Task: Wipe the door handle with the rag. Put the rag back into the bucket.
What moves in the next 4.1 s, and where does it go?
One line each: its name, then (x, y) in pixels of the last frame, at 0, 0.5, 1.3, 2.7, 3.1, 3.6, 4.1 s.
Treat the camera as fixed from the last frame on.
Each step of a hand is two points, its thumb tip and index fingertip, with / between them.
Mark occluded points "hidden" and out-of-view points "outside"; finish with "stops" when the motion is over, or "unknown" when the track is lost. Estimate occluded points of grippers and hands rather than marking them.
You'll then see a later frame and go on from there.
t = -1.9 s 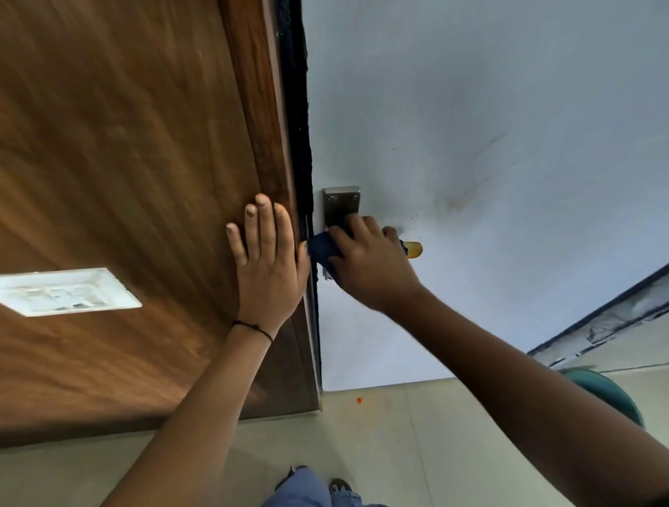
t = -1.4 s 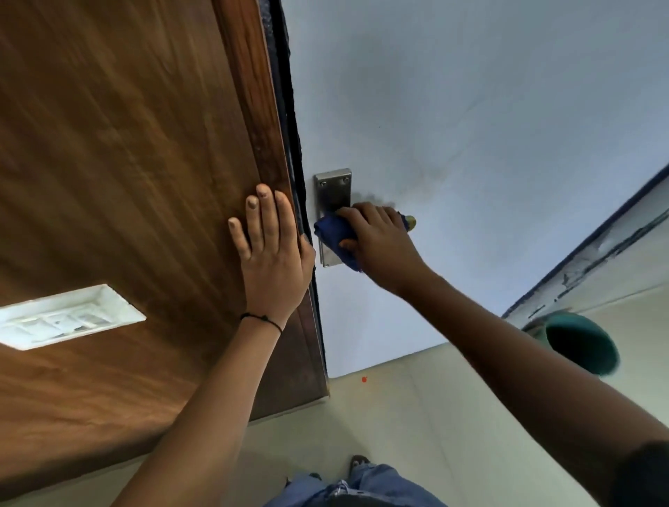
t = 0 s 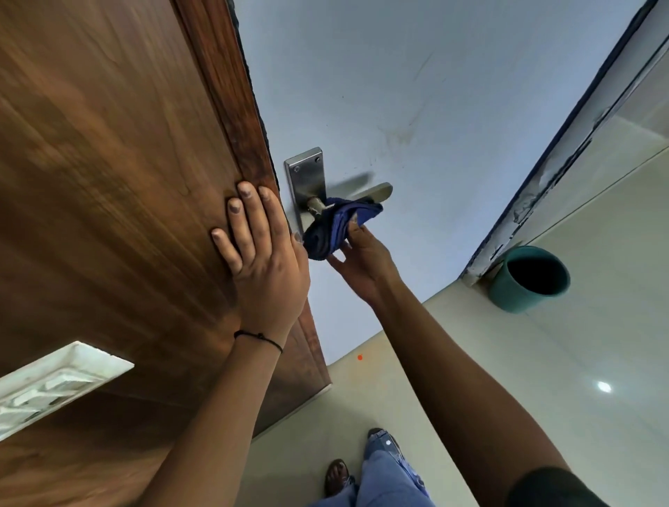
dark blue rag: (337, 225) (364, 211) (385, 187) (454, 222) (667, 238) (639, 231) (539, 268)
left hand: (290, 233)/(262, 197) (290, 233)/(261, 195) (289, 235)/(262, 197) (446, 211)/(432, 162) outside/(661, 232) (630, 227)/(610, 232) (534, 270)/(535, 267)
right hand: (350, 218)/(338, 212) (370, 203)/(354, 204) (390, 188)/(391, 176) (459, 216)/(448, 212) outside (655, 231)/(664, 227) (549, 275)/(546, 268)

